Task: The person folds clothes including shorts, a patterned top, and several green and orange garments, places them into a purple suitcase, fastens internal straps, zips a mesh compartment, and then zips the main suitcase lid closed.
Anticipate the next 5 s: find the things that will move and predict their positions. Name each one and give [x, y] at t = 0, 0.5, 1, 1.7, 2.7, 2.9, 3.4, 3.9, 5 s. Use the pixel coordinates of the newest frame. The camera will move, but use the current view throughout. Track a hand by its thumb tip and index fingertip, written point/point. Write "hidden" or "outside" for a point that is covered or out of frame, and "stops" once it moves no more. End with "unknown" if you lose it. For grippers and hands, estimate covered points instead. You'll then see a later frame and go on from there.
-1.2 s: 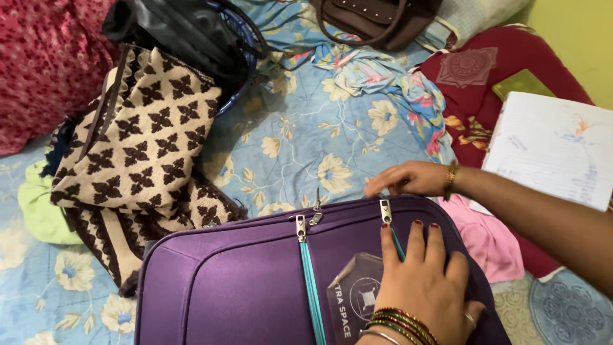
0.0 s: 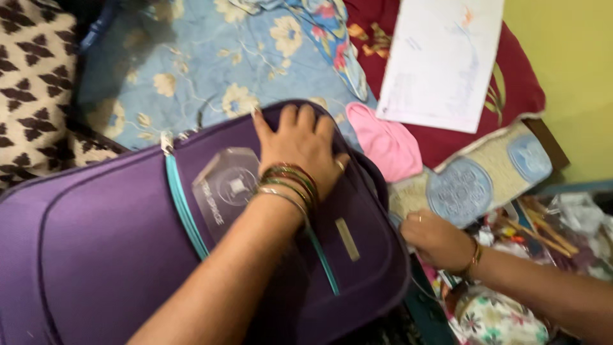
purple suitcase: [196, 254] [207, 268] [192, 271] [208, 261] [184, 274] [179, 285] [183, 291] [197, 276] [209, 248]
left hand: [345, 159]/[323, 123] [345, 142]/[327, 105] outside [123, 153]/[149, 146] [33, 267]/[51, 257] outside outside outside [335, 324]/[329, 315]
right hand: [418, 247]/[402, 238] outside/[338, 341] outside [19, 237]/[38, 182] [28, 233]/[45, 186] [32, 232]/[49, 184] [140, 335]/[112, 295] [327, 299]/[312, 265] [345, 314]/[353, 307]

